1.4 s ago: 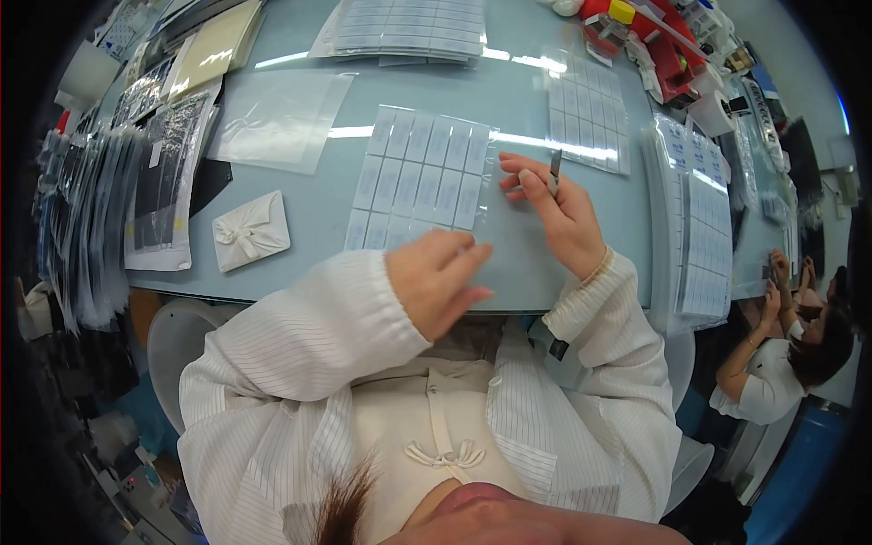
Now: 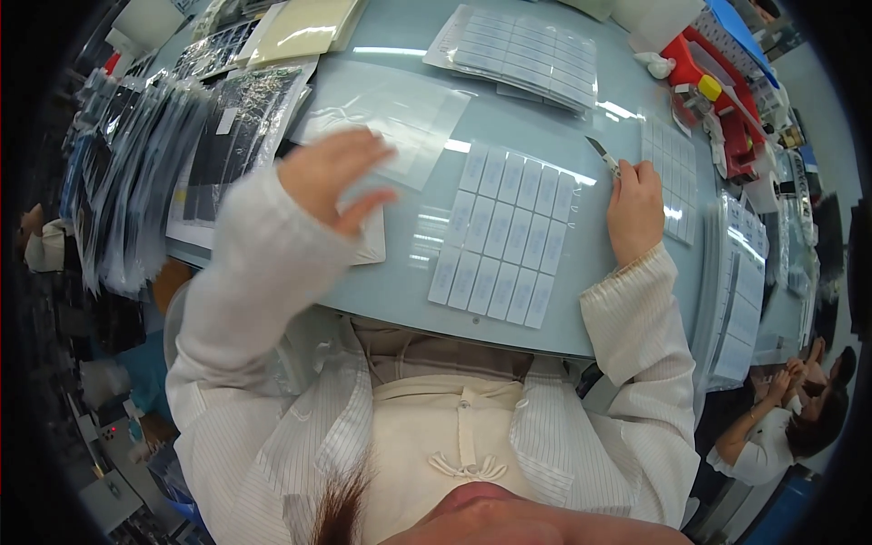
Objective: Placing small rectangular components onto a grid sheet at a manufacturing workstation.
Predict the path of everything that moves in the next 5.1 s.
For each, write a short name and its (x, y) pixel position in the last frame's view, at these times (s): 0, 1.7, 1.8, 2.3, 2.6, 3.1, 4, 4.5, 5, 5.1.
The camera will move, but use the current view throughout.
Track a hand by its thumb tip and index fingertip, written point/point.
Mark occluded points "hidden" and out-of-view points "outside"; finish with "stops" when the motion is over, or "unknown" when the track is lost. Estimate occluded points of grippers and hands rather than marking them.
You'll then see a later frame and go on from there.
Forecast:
clear plastic film sheet: (388, 120) (471, 231) (445, 275) (428, 273) (414, 266) (439, 193) (460, 152) (665, 155) (603, 193) (572, 214)
frosted translucent backing sheet: (388, 120) (478, 231) (452, 275) (441, 274) (431, 268) (463, 236) (427, 227) (419, 162) (272, 65) hidden
left hand: (377, 193)/(382, 148) (389, 185)/(397, 128) (419, 205)/(429, 151) (432, 225)/(445, 184) (412, 222)/(425, 199) (412, 244)/(457, 171) (405, 221)/(398, 205) (355, 152)/(353, 147) (319, 111)/(310, 62) (329, 168)/(326, 121)
right hand: (616, 178)/(618, 160) (554, 224)/(530, 204) (514, 284)/(494, 262) (501, 292)/(481, 268) (495, 275)/(479, 240) (529, 216)/(542, 176) (555, 213)/(554, 206) (657, 170)/(662, 169) (645, 208)/(648, 210) (621, 231)/(626, 234)

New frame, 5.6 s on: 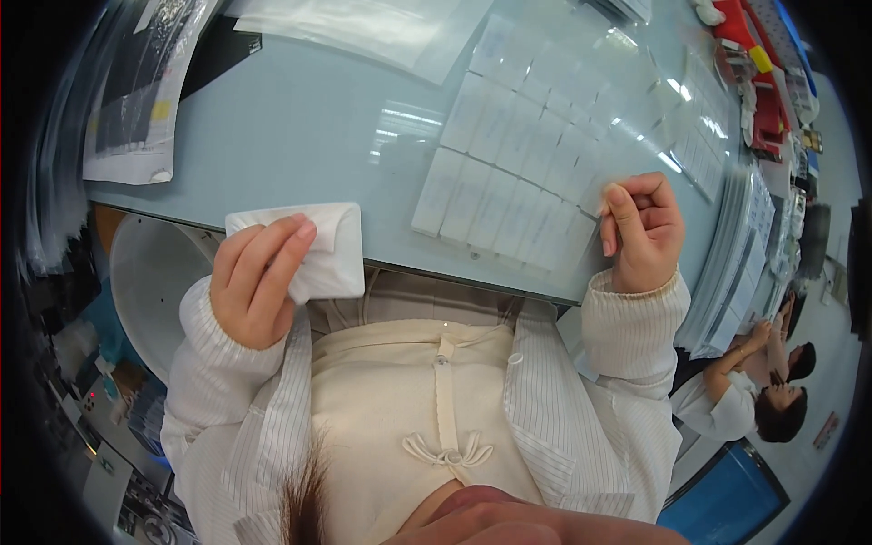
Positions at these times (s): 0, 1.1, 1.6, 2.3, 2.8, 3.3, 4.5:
white cloth-wrapped squeegee: (302, 251) (403, 310) (400, 310) (405, 310) (406, 310) (409, 311) (418, 294)
clear plastic film sheet: (552, 143) (549, 152) (548, 153) (547, 154) (544, 156) (544, 158) (531, 148)
left hand: (304, 277)/(304, 224) (367, 299)/(395, 279) (364, 297)/(394, 280) (364, 294)/(394, 279) (367, 295)/(394, 278) (367, 291)/(394, 279) (358, 288)/(368, 279)

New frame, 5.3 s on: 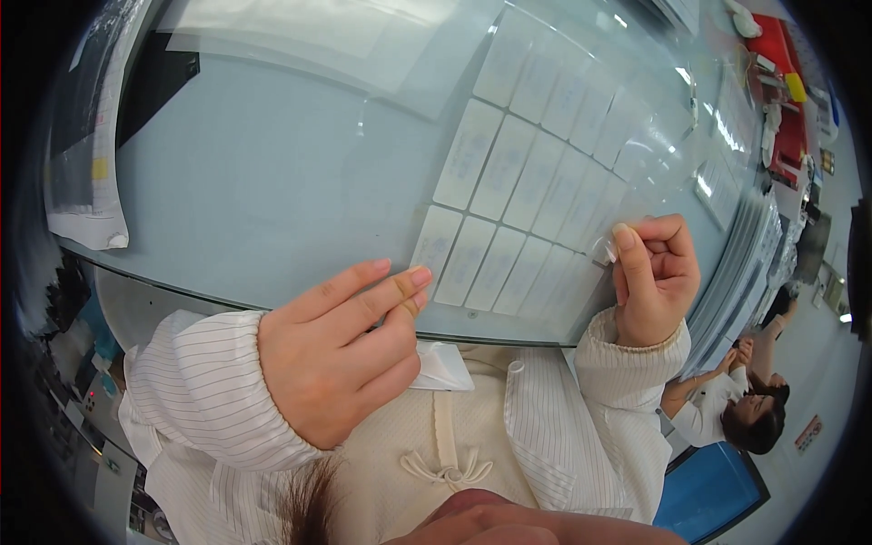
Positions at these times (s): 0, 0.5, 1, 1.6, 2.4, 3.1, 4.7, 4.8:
white cloth-wrapped squeegee: (431, 365) (435, 366) (440, 365) (441, 365) (467, 280) (477, 335) (588, 225) (627, 98)
left hand: (372, 360)/(373, 352) (377, 359)/(377, 350) (389, 347)/(391, 347) (379, 358)/(382, 347) (418, 249)/(474, 239) (436, 319)/(482, 311) (559, 203)/(588, 196) (593, 63)/(630, 88)
right hand: (622, 231)/(635, 233) (618, 234)/(634, 237) (617, 231)/(632, 237) (615, 228)/(629, 233) (599, 223)/(605, 223) (592, 226)/(602, 217) (653, 225)/(658, 205) (655, 221)/(658, 200)

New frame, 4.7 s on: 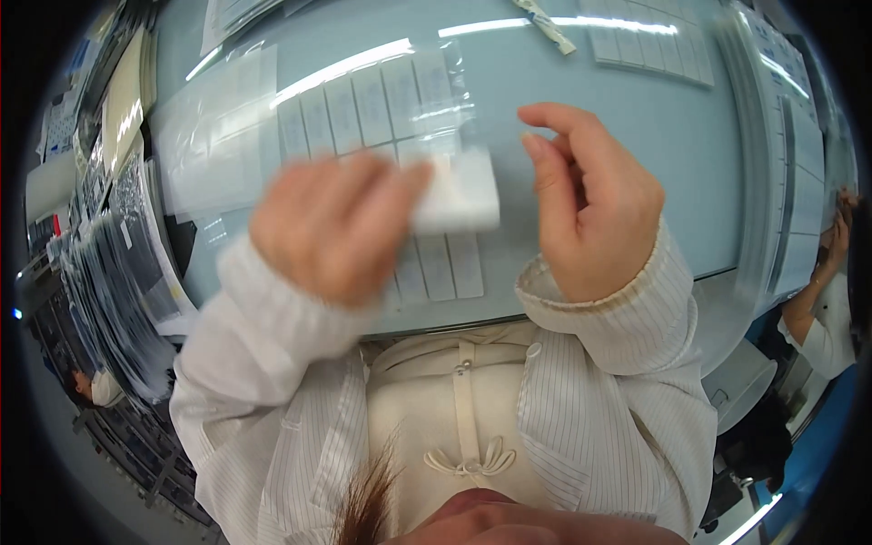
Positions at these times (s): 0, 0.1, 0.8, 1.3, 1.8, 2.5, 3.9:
white cloth-wrapped squeegee: (433, 193) (409, 56) (398, 364) (213, 274) stops
clear plastic film sheet: (384, 181) (384, 181) (384, 181) (384, 181) (384, 181) (372, 182) (346, 193)
left hand: (391, 193)/(410, 171) (348, 71)/(387, 54) (390, 357)/(410, 337) (307, 304)/(266, 264) (405, 322)/(400, 274) (403, 325)/(400, 275) (398, 316)/(401, 272)
right hand: (542, 139)/(528, 115) (547, 132)/(533, 108) (527, 117)/(527, 92) (497, 83)/(468, 35) (485, 56)/(461, 9) (493, 57)/(474, 14) (423, 140)/(413, 129)

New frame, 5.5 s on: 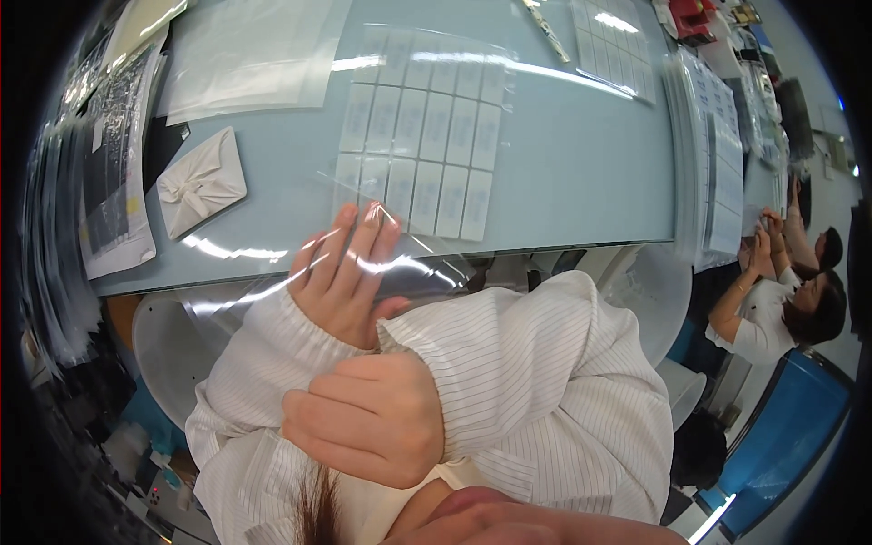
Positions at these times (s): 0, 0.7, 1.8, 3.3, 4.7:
craft knife with white wrapped handle: (545, 27) (545, 27) (535, 19) (402, 235) (532, 221)
clear plastic film sheet: (341, 270) (337, 309) hidden hidden hidden
left hand: (395, 294)/(393, 224) (353, 284)/(363, 229) (351, 185)/(377, 104) (348, 206)/(373, 113) (328, 230)/(336, 127)
right hand: (325, 433)/(300, 411) (335, 457)/(311, 449) (550, 31)/(549, 23) (460, 260)/(413, 225) (573, 236)/(547, 207)

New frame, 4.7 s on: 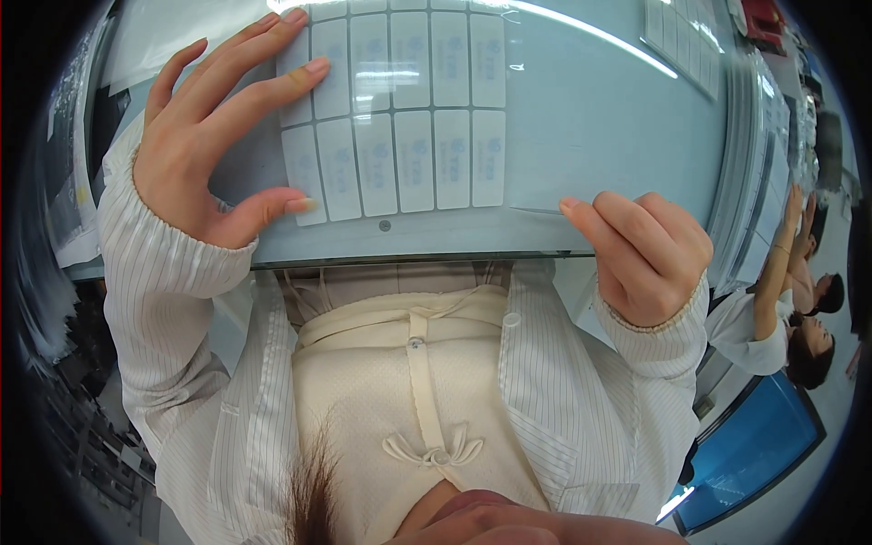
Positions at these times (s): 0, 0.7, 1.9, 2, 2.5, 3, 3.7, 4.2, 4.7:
craft knife with white wrapped handle: (556, 211) (607, 146) (515, 24) (512, 26) (525, 49) (557, 157) (566, 255) (570, 256) (670, 131)
grid sheet of rectangular labels: (392, 82) (417, 125) (430, 125) stops
left hand: (301, 201)/(313, 70) (322, 201)/(327, 106) (421, 172)/(480, 30) (423, 172)/(478, 31) (424, 168)/(478, 29) (414, 160)/(475, 27) (403, 136)/(454, 11) (387, 116)/(448, 3) (400, 190)/(448, 90)
right hand: (600, 236)/(580, 200) (606, 159)/(610, 124) (535, 70)/(520, 30) (532, 73)/(519, 36) (544, 102)/(531, 72) (573, 208)/(560, 170) (576, 290)/(570, 277) (585, 286)/(580, 263) (630, 178)/(657, 152)

